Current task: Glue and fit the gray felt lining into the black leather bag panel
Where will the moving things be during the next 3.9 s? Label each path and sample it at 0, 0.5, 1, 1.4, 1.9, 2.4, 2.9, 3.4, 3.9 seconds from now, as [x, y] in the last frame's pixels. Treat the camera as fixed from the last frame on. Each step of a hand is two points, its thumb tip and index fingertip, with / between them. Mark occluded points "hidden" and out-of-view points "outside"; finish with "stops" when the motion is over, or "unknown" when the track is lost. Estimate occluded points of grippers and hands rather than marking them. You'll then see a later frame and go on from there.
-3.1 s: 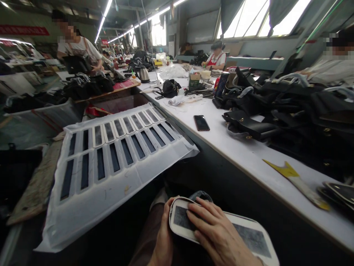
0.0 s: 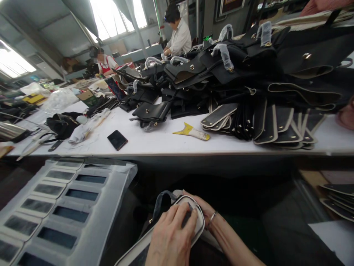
black leather bag with gray felt, cream-edged base panel: [163, 236] [162, 239] [161, 240] [169, 243] [167, 240] [165, 241] [165, 239] stops
left hand: [185, 230]/[200, 213] [187, 231]/[198, 214] [182, 231]/[194, 212] [180, 201]/[188, 206] [183, 201]/[194, 203] [183, 200]/[194, 204] [183, 199]/[195, 202] [183, 201]/[195, 203] [181, 201]/[191, 201]

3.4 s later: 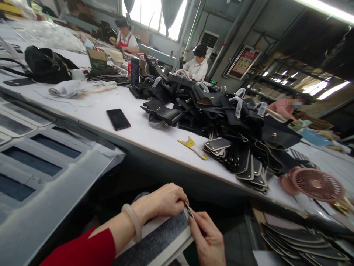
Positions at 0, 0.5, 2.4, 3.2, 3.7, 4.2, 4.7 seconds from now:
black leather bag with gray felt, cream-edged base panel: [155, 240] [156, 239] hidden hidden [152, 255] [151, 257] [148, 264]
right hand: [188, 219]/[184, 211] [190, 203]/[188, 213] unknown

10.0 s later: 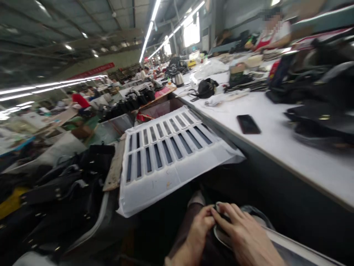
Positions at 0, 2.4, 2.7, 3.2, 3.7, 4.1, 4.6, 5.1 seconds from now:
black leather bag with gray felt, cream-edged base panel: [263, 244] [266, 248] [271, 255] [269, 256] [278, 261] [279, 265] stops
left hand: [216, 219]/[220, 209] [306, 265]/outside [277, 238]/[297, 238] [260, 233]/[268, 232] [263, 231]/[260, 221] [265, 234]/[263, 226] [264, 233]/[253, 218] [260, 235]/[250, 216]
right hand: [233, 231]/[210, 213] [270, 207]/[271, 214] [270, 199]/[273, 212] [250, 212]/[259, 223] [273, 233]/[276, 239] [270, 234]/[269, 235] [269, 234]/[279, 243] [260, 227]/[262, 228]

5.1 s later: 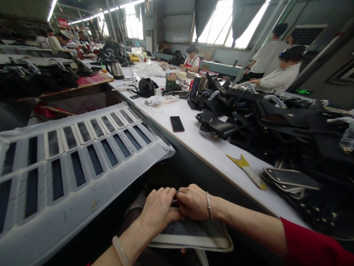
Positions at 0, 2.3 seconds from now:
black leather bag with gray felt, cream-edged base panel: [188, 232] [180, 228]
left hand: [180, 215]/[175, 202] [161, 201]/[161, 200]
right hand: [180, 209]/[182, 208] [151, 202]/[151, 217]

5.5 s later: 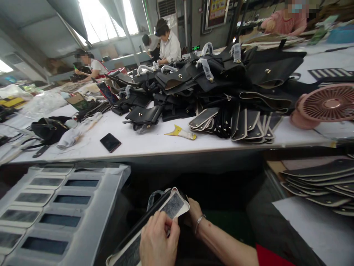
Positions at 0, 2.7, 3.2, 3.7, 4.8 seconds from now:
black leather bag with gray felt, cream-edged base panel: [150, 231] [144, 244] [134, 250] [152, 229] [165, 218]

